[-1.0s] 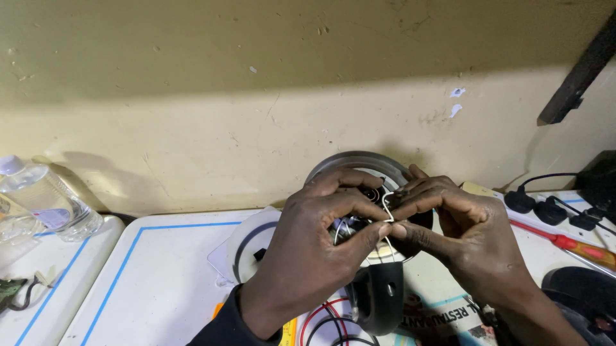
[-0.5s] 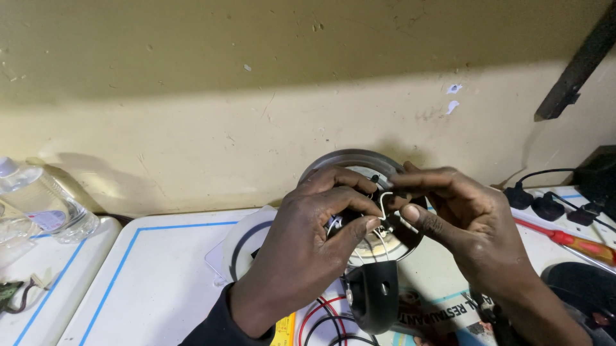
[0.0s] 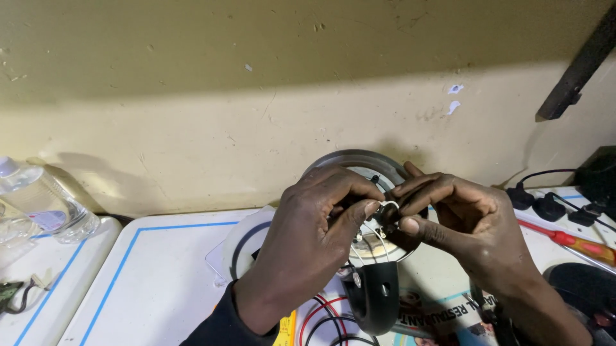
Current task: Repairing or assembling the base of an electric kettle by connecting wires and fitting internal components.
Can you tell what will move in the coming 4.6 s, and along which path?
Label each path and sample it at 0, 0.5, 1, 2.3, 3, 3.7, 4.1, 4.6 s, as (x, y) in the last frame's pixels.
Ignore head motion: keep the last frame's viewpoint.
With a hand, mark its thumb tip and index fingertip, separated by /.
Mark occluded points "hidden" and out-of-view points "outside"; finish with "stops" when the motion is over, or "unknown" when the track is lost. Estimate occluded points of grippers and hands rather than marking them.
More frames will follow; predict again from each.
white insulated wire: (387, 204) (389, 207) (398, 205) (398, 205) (410, 200) (402, 222) stops
left hand: (377, 199)/(382, 203) (395, 194)/(392, 202) (390, 211)/(394, 211) (387, 215)/(391, 214) (390, 200)/(394, 205) (388, 204)/(399, 187) (390, 202)/(401, 188) (385, 208)/(405, 188)
right hand: (406, 228)/(405, 217) (412, 215)/(393, 210) (409, 219)/(409, 206) (413, 224)/(407, 198) (424, 216)/(403, 192) (408, 222)/(407, 217) (416, 222)/(410, 217) (411, 227)/(407, 214)

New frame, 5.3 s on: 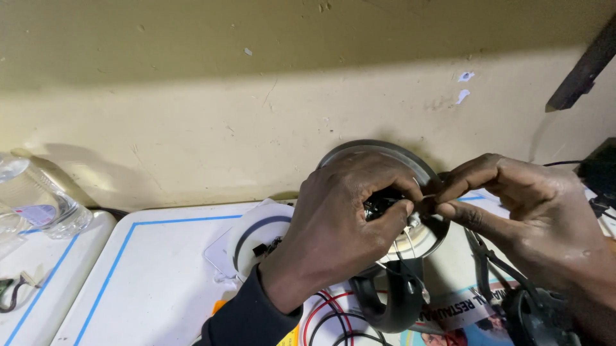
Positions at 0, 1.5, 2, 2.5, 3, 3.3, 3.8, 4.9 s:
white insulated wire: (414, 211) (408, 197) (414, 197) (422, 192) (419, 183) (419, 182) (412, 185) (411, 222)
left hand: (403, 204)/(417, 201) (391, 196)/(419, 188) (406, 196)/(422, 189) (414, 193)/(416, 193) (407, 186)/(414, 186) (412, 188)/(422, 177) (388, 185)/(401, 163) (408, 189)/(432, 188)
right hand: (439, 213)/(442, 201) (421, 209)/(428, 195) (426, 205)/(435, 193) (435, 199)/(438, 189) (422, 210)/(428, 195) (420, 197)/(425, 190) (413, 200)/(417, 209) (418, 198)/(427, 207)

